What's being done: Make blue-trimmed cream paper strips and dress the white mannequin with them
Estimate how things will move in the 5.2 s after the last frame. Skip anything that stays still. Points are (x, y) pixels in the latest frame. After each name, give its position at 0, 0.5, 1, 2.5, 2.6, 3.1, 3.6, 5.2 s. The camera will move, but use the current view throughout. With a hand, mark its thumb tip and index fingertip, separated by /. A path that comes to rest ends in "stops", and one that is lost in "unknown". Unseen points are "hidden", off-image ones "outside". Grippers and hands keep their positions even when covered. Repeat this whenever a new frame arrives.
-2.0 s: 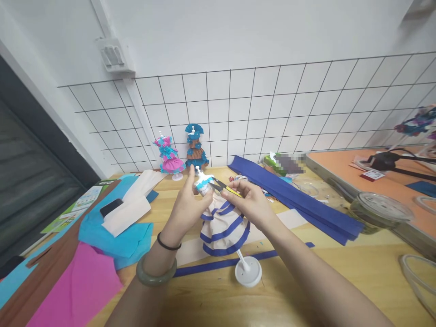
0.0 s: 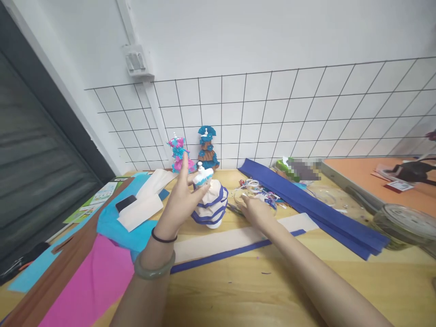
white mannequin in blue-trimmed cream skirt: (209, 200) (228, 196) (232, 195) (230, 205) (233, 209) (244, 217) (244, 215) (242, 213)
long cream paper strip: (235, 238) (235, 238) (235, 238) (246, 241) (246, 246) (258, 267) stops
narrow blue paper strip: (225, 253) (225, 253) (225, 253) (237, 258) (235, 269) (232, 271) (236, 271) (236, 271)
left hand: (209, 184)/(185, 154) (238, 197)/(220, 161) (239, 197)/(221, 161) (234, 191)/(206, 158) (237, 192)/(209, 159) (242, 199)/(215, 165) stops
right hand: (241, 204)/(240, 202) (240, 197)/(236, 202) (243, 194)/(241, 202) (240, 199)/(243, 200) (244, 198)/(239, 191) (249, 197)/(244, 195) (248, 200)/(244, 196) (248, 200)/(241, 197)

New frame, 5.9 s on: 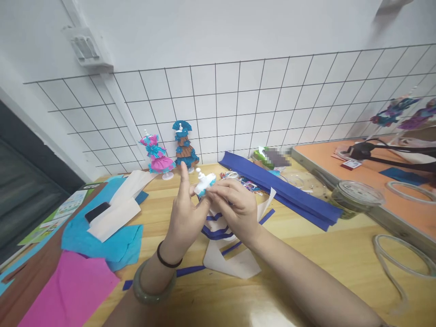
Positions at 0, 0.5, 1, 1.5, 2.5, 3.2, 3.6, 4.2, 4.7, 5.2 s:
white mannequin in blue-trimmed cream skirt: (212, 209) (211, 209) (211, 210) (212, 210) (210, 209) (212, 212) (212, 212) (211, 210) (204, 202) (206, 208)
narrow blue paper strip: (202, 267) (202, 267) (202, 267) (202, 267) (202, 267) (202, 267) (202, 267) (202, 267) (202, 267) (196, 280)
right hand: (214, 194)/(205, 192) (214, 194)/(206, 193) (214, 193)/(207, 192) (214, 194)/(207, 191) (214, 194)/(209, 190) (214, 192)/(212, 194) (217, 193)/(210, 189) (210, 195)/(211, 200) (198, 208)/(201, 214) (209, 198)/(210, 187)

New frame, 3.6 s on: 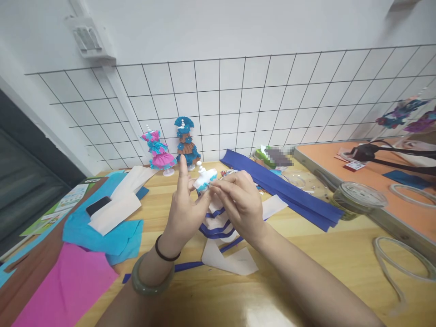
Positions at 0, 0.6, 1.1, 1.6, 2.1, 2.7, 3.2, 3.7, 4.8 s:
white mannequin in blue-trimmed cream skirt: (213, 209) (212, 207) (205, 198) (207, 205) (197, 198) (205, 210) (202, 207) (210, 217) (209, 231)
long cream paper strip: (221, 258) (221, 258) (221, 258) (220, 257) (218, 269) (220, 259) stops
narrow blue paper strip: (200, 263) (200, 263) (200, 263) (196, 276) (195, 286) (199, 286) stops
left hand: (212, 188)/(180, 158) (208, 194)/(184, 159) (205, 191)/(178, 157) (208, 188)/(179, 155) (204, 187)/(175, 155) (201, 190)/(181, 157) (208, 189)/(184, 156) (209, 187)/(183, 155) (212, 196)/(199, 163)
right hand: (219, 190)/(211, 186) (211, 192)/(212, 197) (199, 204)/(202, 211) (210, 195)/(212, 183) (198, 214)/(196, 217) (211, 194)/(210, 193) (230, 181)/(227, 183) (219, 189)/(213, 186) (220, 194)/(213, 191)

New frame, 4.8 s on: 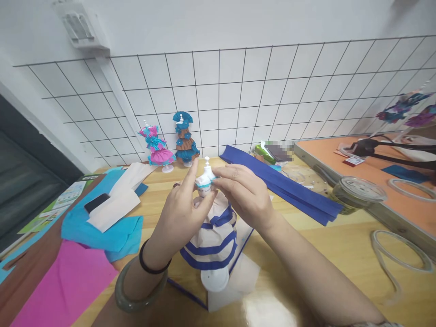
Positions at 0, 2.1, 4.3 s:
white mannequin in blue-trimmed cream skirt: (211, 227) (168, 191) (158, 202)
left hand: (213, 192)/(199, 158) (168, 168)/(150, 144) (164, 170)/(157, 150)
right hand: (222, 189)/(214, 186) (232, 180)/(235, 177) unknown

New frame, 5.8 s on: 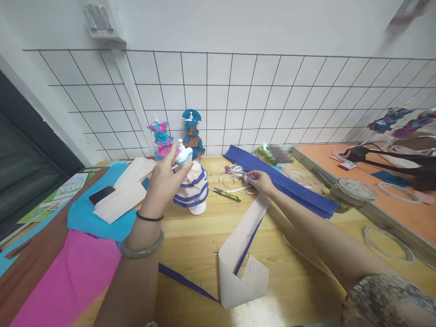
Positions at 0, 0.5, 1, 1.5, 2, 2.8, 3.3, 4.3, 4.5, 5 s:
white mannequin in blue-trimmed cream skirt: (191, 180) (191, 182) (186, 182) (182, 185) stops
tangle of tape and paper scraps: (246, 178) (246, 179) (250, 179) (249, 178) (247, 178) (241, 184) (240, 191) (255, 184) (254, 181) (247, 184)
left hand: (192, 164)/(177, 142) (189, 164)/(191, 156) (191, 162)/(178, 141) (186, 161)/(178, 148) (175, 152)/(157, 132) (241, 197)/(242, 184) (231, 193)/(236, 191) (253, 187)/(254, 189) (248, 180)/(249, 185) (236, 185)/(239, 173)
right hand: (247, 179)/(247, 177) (254, 180)/(246, 174) (253, 172)/(249, 166) (251, 171)/(246, 164) (249, 170)/(243, 165) (243, 182)/(244, 166) (252, 186)/(249, 173) (265, 176)/(262, 175) (268, 174)/(265, 175) (261, 179)/(258, 180)

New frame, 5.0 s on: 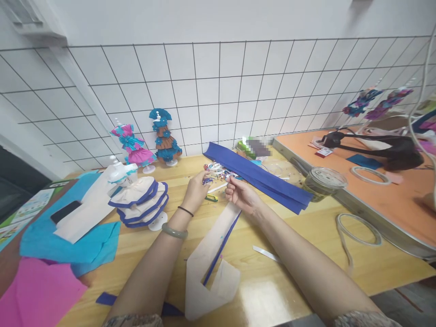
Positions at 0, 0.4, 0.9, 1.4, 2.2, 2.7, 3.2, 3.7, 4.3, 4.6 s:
tangle of tape and paper scraps: (219, 184) (218, 189) (218, 190) (225, 182) (221, 184) (220, 185) (227, 176) stops
left hand: (209, 186)/(212, 174) (221, 190)/(217, 171) (218, 187)/(213, 167) (221, 189)/(228, 174) (218, 182)/(224, 184) (217, 182)/(219, 187) (213, 178)/(217, 183) (217, 181)/(222, 182) (213, 179)/(217, 181) (218, 182)/(224, 186)
right hand: (230, 178)/(229, 180) (222, 190)/(222, 173) (224, 190)/(221, 174) (224, 184)/(230, 174) (224, 183)/(220, 183) (222, 186)/(218, 182) (225, 184)/(219, 177) (222, 189)/(215, 181) (222, 186)/(218, 180) (226, 186)/(223, 171)

